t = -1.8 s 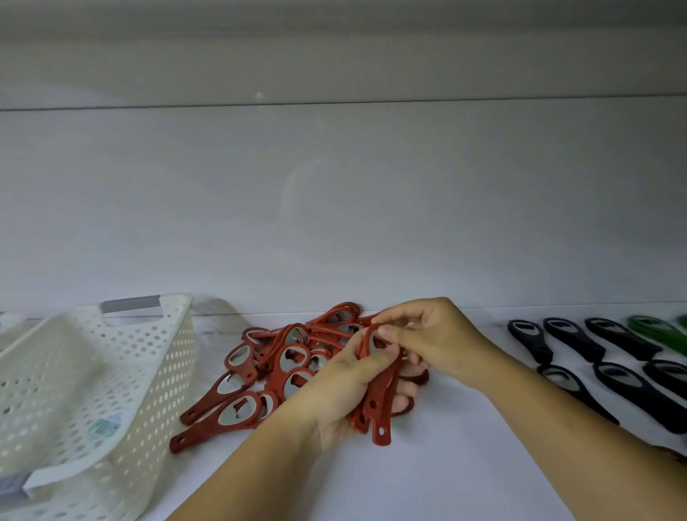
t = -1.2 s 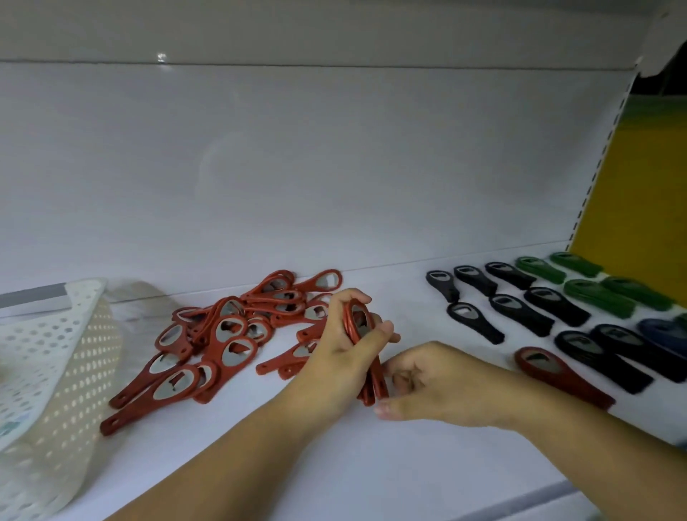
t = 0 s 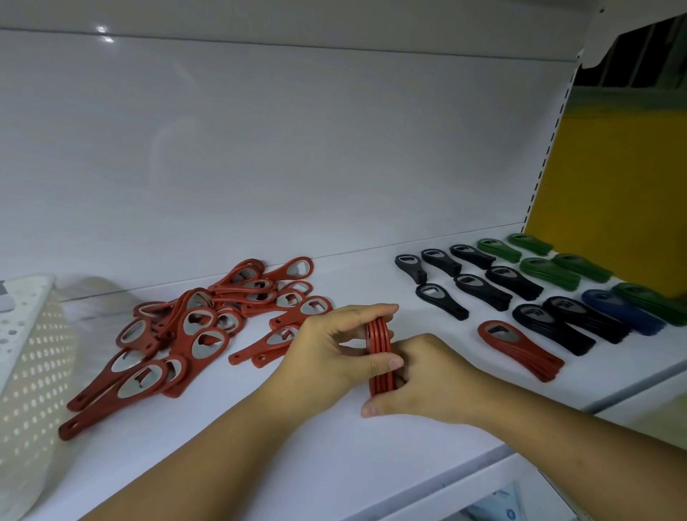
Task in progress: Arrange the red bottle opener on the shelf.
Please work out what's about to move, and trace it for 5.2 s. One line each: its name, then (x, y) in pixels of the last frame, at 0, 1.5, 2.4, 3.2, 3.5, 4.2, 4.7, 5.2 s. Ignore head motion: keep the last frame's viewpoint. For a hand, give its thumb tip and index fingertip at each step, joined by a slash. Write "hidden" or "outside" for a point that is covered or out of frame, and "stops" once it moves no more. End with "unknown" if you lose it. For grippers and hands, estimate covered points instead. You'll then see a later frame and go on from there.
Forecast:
stack of red bottle openers: (379, 357) (377, 271) stops
stack of red bottle openers: hidden hidden hidden (240, 277) (231, 285) (252, 277) (221, 282) (214, 286)
left hand: (399, 363)/(401, 306) (351, 331)/(362, 318) (254, 282)/(268, 281) (239, 265)/(251, 255) (223, 270)/(243, 264) (243, 254)/(261, 254) (230, 269)/(223, 245) (226, 271)/(211, 242)
right hand: (360, 409)/(392, 390) (378, 286)/(392, 273) (306, 299)/(316, 303) (315, 241)/(311, 238) (311, 261)/(306, 252) (253, 246)/(249, 243) (285, 274)/(291, 274) (303, 279)/(311, 285)

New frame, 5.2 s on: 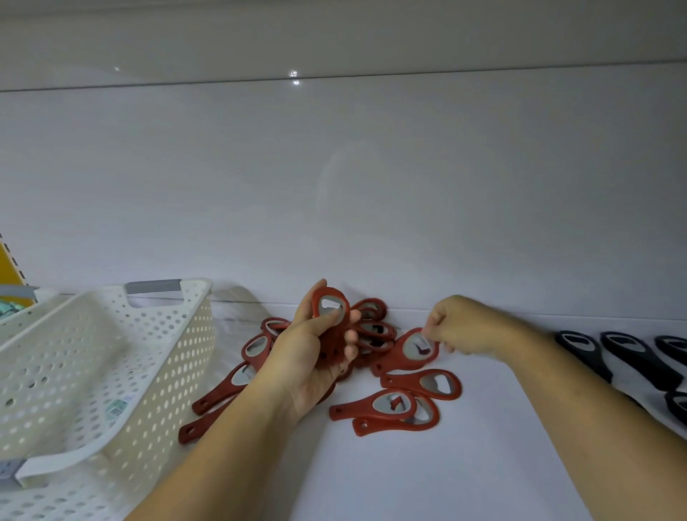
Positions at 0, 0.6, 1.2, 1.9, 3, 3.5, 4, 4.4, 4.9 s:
stack of red bottle openers: (330, 324) (365, 337) (346, 343) (382, 376) outside outside outside outside (593, 482)
left hand: (344, 312)/(336, 277) (383, 337)/(383, 297) (361, 328)/(363, 286) (409, 338)/(421, 327) outside/(577, 405) outside/(589, 442) outside/(592, 469) (553, 510)/(551, 409) (445, 402)/(444, 351)
right hand: (425, 334)/(434, 345) (392, 290)/(391, 295) (442, 399)/(440, 371) (375, 308)/(375, 298) outside outside outside outside (576, 483)/(637, 489)

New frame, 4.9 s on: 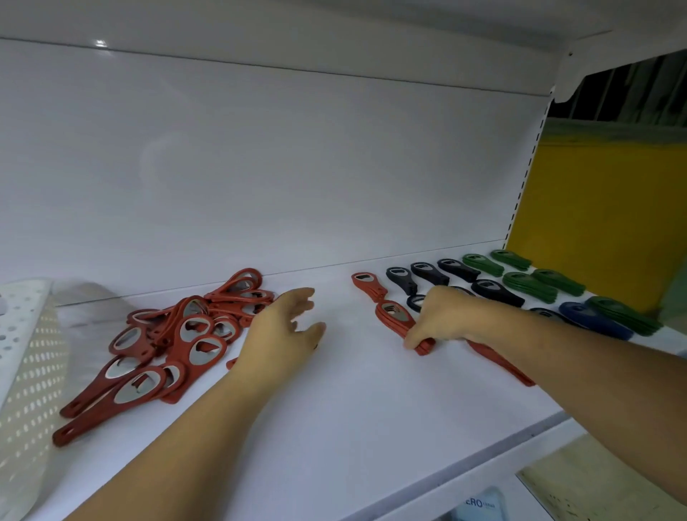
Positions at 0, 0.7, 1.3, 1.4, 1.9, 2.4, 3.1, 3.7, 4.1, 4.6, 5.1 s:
stack of red bottle openers: (404, 325) (398, 317) (390, 295) stops
stack of red bottle openers: hidden hidden hidden hidden hidden (269, 342) (247, 293) (256, 304) (264, 304) (225, 303) (239, 312)
left hand: (321, 324)/(315, 290) (267, 300)/(271, 283) (223, 292)/(241, 288) (223, 292)/(241, 287) (226, 298)/(247, 293) (253, 290)/(270, 292) (253, 306)/(270, 275) (255, 305)/(277, 279) (278, 310)/(284, 276) (234, 305)/(228, 263) (231, 270)/(262, 278)
right hand: (403, 346)/(429, 334) (387, 309)/(419, 300) (296, 276)/(300, 290) (297, 279)/(303, 293) (268, 275)/(272, 280) (278, 334)/(285, 323) (292, 351)/(288, 325) (298, 299)/(291, 297) (304, 271)/(301, 265) (295, 317)/(291, 318) (304, 274)/(303, 289)

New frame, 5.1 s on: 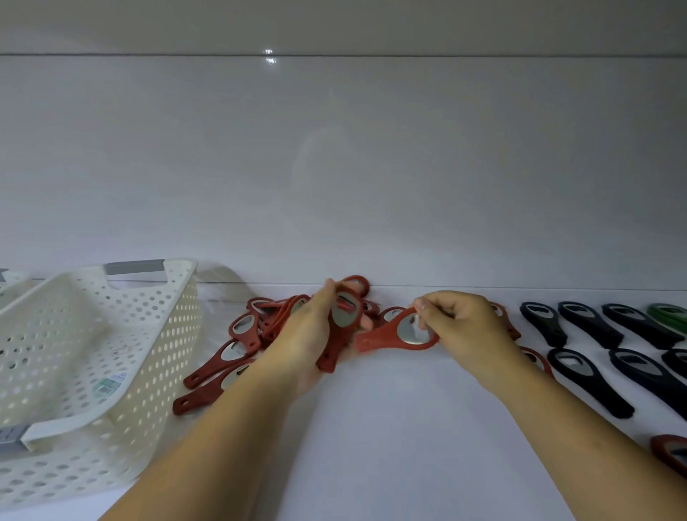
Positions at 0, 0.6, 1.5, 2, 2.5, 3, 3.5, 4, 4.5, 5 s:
stack of red bottle openers: (339, 325) (344, 315) (381, 358) (359, 331) (403, 340) (399, 352) (419, 373) (562, 407) (642, 505) outside
left hand: (338, 280)/(368, 294) (352, 325)/(362, 266) (387, 295)/(417, 317) (380, 312)/(372, 280) (422, 354)/(424, 281) (414, 365)/(418, 306) (424, 365)/(429, 316) (455, 395)/(462, 349) (439, 387)/(449, 371) (427, 372)/(433, 389)
right hand: (416, 297)/(412, 316) (396, 338)/(390, 308) (396, 312)/(396, 315) (382, 324)/(401, 355) (387, 374)/(397, 375) (385, 390)/(400, 386) (401, 394)/(429, 407) (533, 426)/(596, 444) outside (459, 361)/(505, 394)

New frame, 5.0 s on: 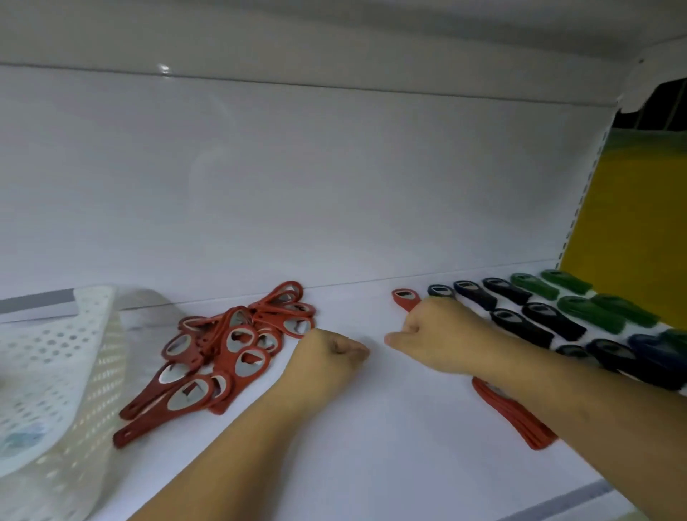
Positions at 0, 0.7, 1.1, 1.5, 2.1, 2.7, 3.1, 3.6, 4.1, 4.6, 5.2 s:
stack of red bottle openers: hidden (277, 295) (272, 288) (258, 294) (234, 302) (267, 308) (242, 303) (221, 313) (269, 308) (245, 315) (239, 315)
left hand: (363, 350)/(370, 363) (240, 290)/(250, 311) (214, 277)/(239, 275) (266, 282)/(283, 277) (240, 291)/(245, 275) (277, 296)/(290, 285) (255, 309)/(252, 265) (215, 280)/(230, 273) (272, 278)/(288, 279) (246, 284)/(247, 269) (245, 274)/(251, 277)
right hand: (387, 334)/(423, 351) (304, 289)/(297, 281) (277, 282)/(276, 280) (255, 258)/(253, 259) (310, 316)/(303, 313) (270, 266)/(269, 269) (297, 305)/(291, 303) (293, 250)/(293, 258) (269, 264)/(265, 269) (306, 321)/(295, 305) (314, 318)/(306, 315)

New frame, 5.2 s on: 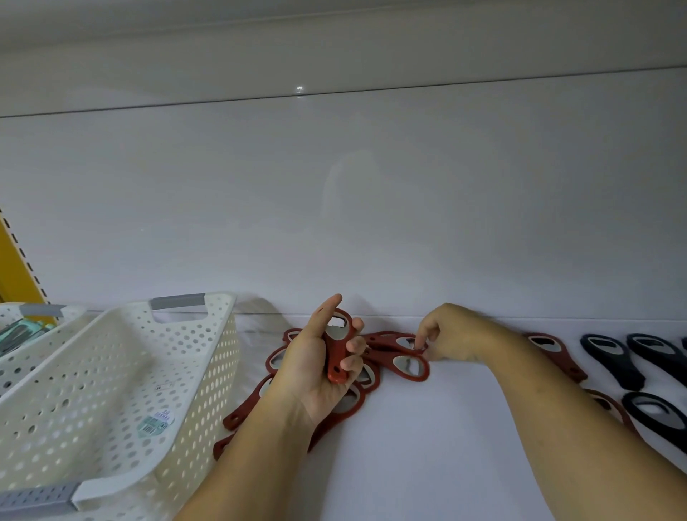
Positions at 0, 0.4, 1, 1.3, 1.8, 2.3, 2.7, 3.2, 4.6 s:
stack of red bottle openers: (337, 344) (316, 338) (389, 361) (481, 431) (546, 477) (511, 478) (496, 489) (481, 487) (497, 354)
left hand: (347, 300)/(353, 302) (314, 297)/(319, 293) (413, 325)/(414, 297) (498, 378)/(496, 366) (622, 520)/(593, 448) outside/(560, 423) outside/(546, 443) (492, 499)/(510, 420) (475, 475)/(486, 443)
right hand: (420, 355)/(411, 349) (401, 267)/(392, 272) (417, 301)/(416, 301) (493, 501)/outside (509, 513)/outside outside/(476, 512) outside outside (498, 372)/(520, 361)

